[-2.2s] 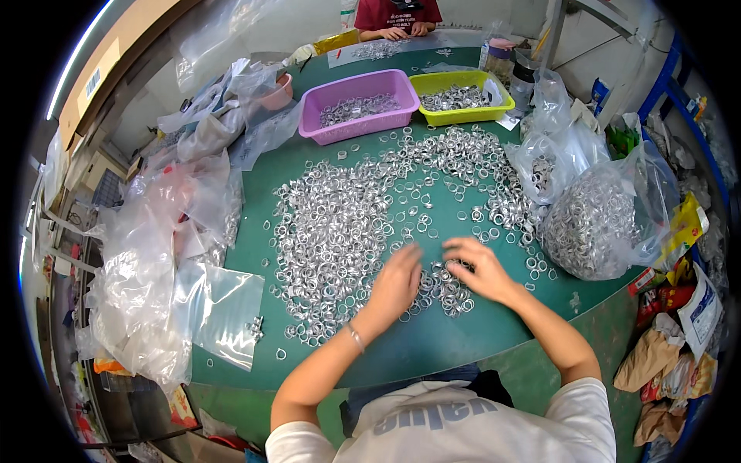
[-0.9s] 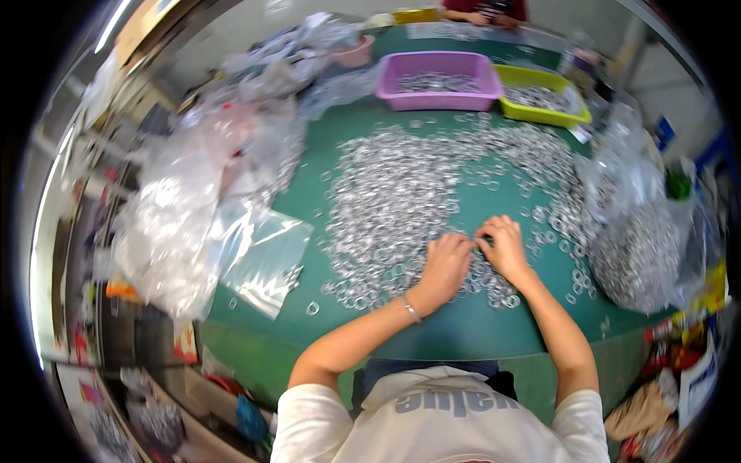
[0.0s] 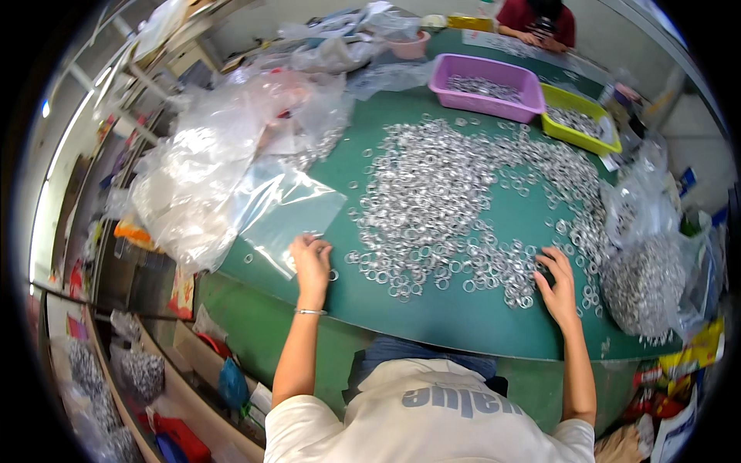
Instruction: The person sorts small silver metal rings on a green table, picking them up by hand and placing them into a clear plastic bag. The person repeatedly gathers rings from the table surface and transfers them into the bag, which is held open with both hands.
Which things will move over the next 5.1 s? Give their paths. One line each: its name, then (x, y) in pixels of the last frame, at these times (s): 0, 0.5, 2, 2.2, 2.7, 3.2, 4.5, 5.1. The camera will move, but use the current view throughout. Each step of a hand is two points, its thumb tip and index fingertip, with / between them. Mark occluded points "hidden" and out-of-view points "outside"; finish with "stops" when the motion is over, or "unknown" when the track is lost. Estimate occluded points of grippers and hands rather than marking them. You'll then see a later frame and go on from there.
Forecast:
handful of silver rings: (518, 284) (510, 297) (457, 360) (454, 362) (462, 363) (460, 364) hidden hidden
left hand: (330, 250)/(327, 245) (489, 292)/(497, 258) (456, 335)/(475, 345) (458, 341)/(476, 351) (462, 337)/(482, 349) (470, 351)/(478, 358) (592, 344)/(616, 331) (486, 295)/(494, 275)
right hand: (536, 277)/(539, 261) (506, 321)/(518, 287) (461, 359)/(461, 331) (463, 380)/(460, 359) (473, 359)/(476, 334) (466, 387)/(462, 377) (541, 352)/(547, 341) (495, 295)/(503, 265)

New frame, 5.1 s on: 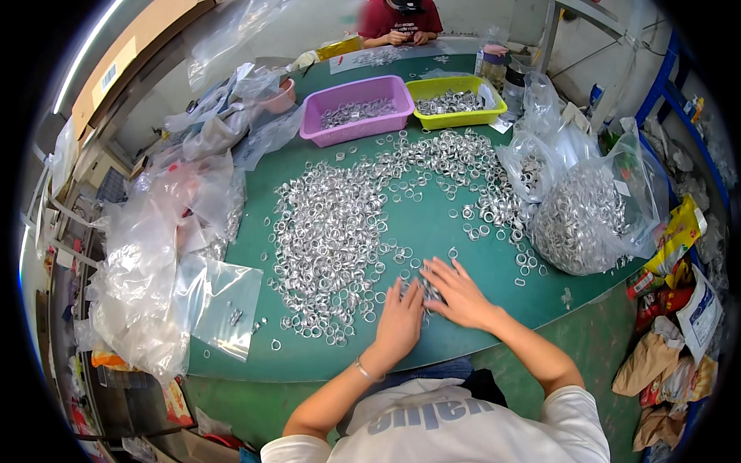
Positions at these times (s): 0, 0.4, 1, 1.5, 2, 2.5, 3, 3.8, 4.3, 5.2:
silver ring: hidden hidden hidden hidden (466, 328) (468, 324) (475, 315) (470, 321) (473, 325) (472, 331)
left hand: (420, 307)/(419, 286) (417, 268)/(412, 250) (457, 381)/(471, 376) (449, 345)/(477, 353) (449, 344)/(476, 353) (449, 346)/(473, 353) (464, 356)/(473, 345) (460, 320)/(468, 323) (462, 325)/(470, 327) (463, 331)/(468, 332)
right hand: (428, 303)/(424, 273) (456, 262)/(464, 232) (450, 288)/(440, 264) (472, 335)/(465, 310) (472, 337)/(470, 325) (473, 332)/(470, 326) (483, 316)/(477, 313) (479, 320)/(475, 315) (477, 322)/(476, 318) (476, 326)/(472, 323)

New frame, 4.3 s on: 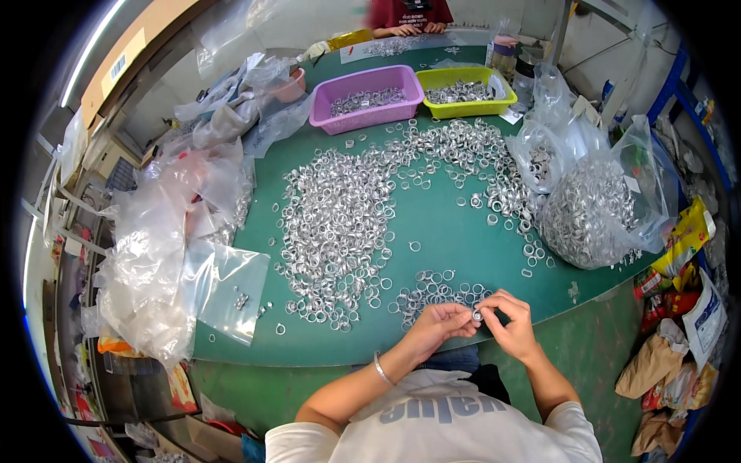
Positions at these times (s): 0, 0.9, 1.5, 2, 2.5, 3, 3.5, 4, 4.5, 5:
handful of silver rings: (459, 294) (459, 294) (459, 294) (459, 294) (459, 294) (459, 294) (447, 337) (420, 358) (415, 362) (426, 363)
silver ring: (477, 315) (476, 321) (474, 319) (494, 306) (488, 308) hidden hidden hidden hidden hidden
left hand: (466, 314)/(475, 316) (467, 320)/(472, 321) (465, 322)/(468, 322) (459, 319)/(464, 322) (446, 196)/(451, 189) (452, 357)/(470, 363) (439, 336)/(468, 338) (421, 347)/(439, 347) (423, 345)/(442, 348) (429, 355)/(440, 357)
right hand: (482, 312)/(480, 307) (480, 315)/(476, 312) (472, 330)/(472, 309) (487, 317)/(488, 299) (480, 316)/(480, 301) (470, 310)/(472, 279) (458, 365)/(455, 332) (426, 373)/(417, 349) (436, 380)/(428, 365) (447, 378)/(441, 372)

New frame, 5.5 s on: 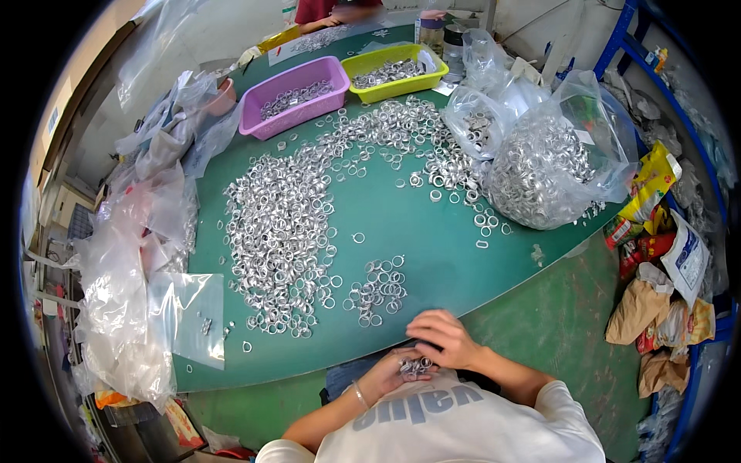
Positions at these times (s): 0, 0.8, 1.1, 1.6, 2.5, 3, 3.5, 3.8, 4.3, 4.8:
handful of silver rings: (416, 367) (522, 310) (620, 148) hidden hidden hidden hidden hidden hidden hidden
handful of silver rings: (377, 291) (377, 291) (377, 291) (377, 291) (380, 319) (402, 354) (400, 361) (406, 367) (432, 368) (426, 369)
left hand: (421, 349)/(431, 352) (500, 266)/(517, 265) (592, 104)/(562, 101) (423, 350)/(441, 348) (385, 330)/(418, 326) (390, 332)/(418, 330) (396, 340)/(414, 342) (411, 342)/(422, 346) (442, 346)/(458, 356) (436, 348)/(442, 358)
right hand: (419, 346)/(411, 335) (462, 297)/(461, 284) (453, 286)/(455, 275) (433, 289)/(430, 269) (406, 362)/(396, 343) (372, 342)/(351, 319) (408, 382)/(395, 375) (415, 370)/(409, 365) (442, 316)/(433, 312) (457, 313)/(438, 314)

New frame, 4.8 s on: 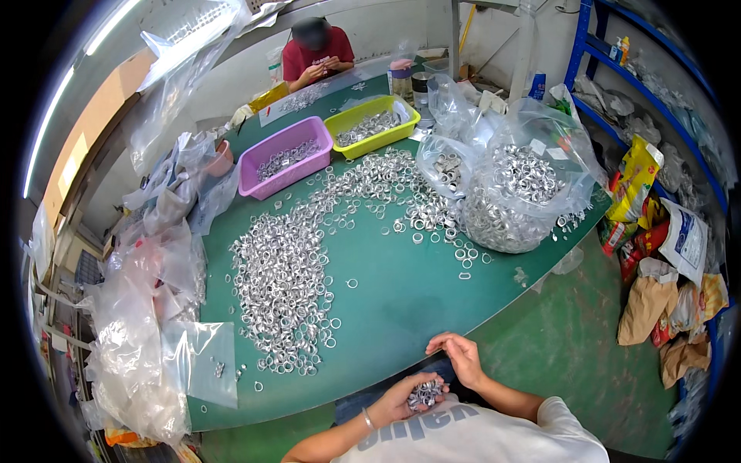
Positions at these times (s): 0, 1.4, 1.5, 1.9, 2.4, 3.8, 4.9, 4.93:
left hand: (433, 375)/(440, 384) (291, 252)/(270, 242) (294, 250)/(275, 240) (323, 270)/(316, 250) (309, 277)/(288, 265) (333, 295)/(330, 285) (239, 386)/(236, 383) (238, 388)/(235, 386)
right hand: (448, 341)/(432, 344) (372, 276)/(365, 258) (336, 252)/(330, 233) (310, 248)/(303, 242) (311, 273)/(303, 256) (396, 322)/(380, 301) (408, 318)/(391, 303) (408, 318)/(390, 303)

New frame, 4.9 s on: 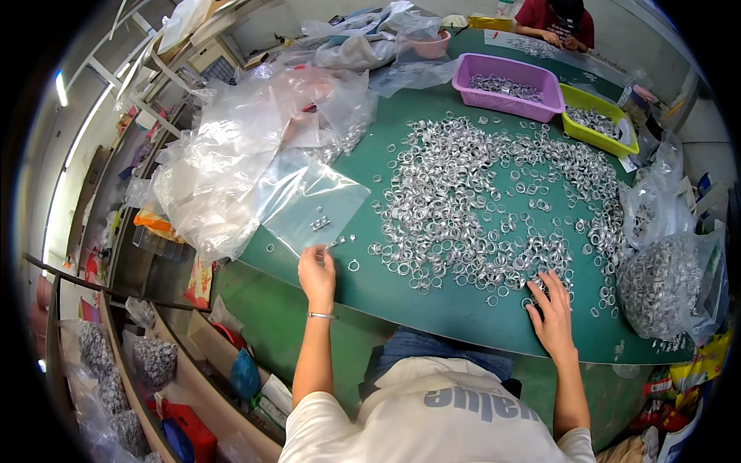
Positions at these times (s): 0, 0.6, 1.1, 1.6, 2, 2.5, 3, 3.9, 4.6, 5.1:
small silver metal piece: hidden hidden hidden hidden hidden (547, 308) (552, 311) (552, 318) (548, 324) (376, 266)
left hand: (327, 252)/(324, 248) (453, 318)/(461, 315) (500, 356)/(510, 362) (514, 366)/(523, 364) (518, 336)/(528, 326) (525, 319)/(532, 307) (543, 318)/(553, 300) (546, 321)/(547, 316) (541, 329)/(543, 323) (372, 271)/(369, 270)
right hand: (532, 308)/(534, 285) (532, 327)/(543, 298) (541, 333)/(554, 308) (542, 321)/(550, 308) (541, 324)/(547, 321) (548, 309)/(552, 308) (558, 311)/(555, 312) (557, 318)/(555, 315) (552, 326)/(551, 330) (554, 328)/(564, 309)

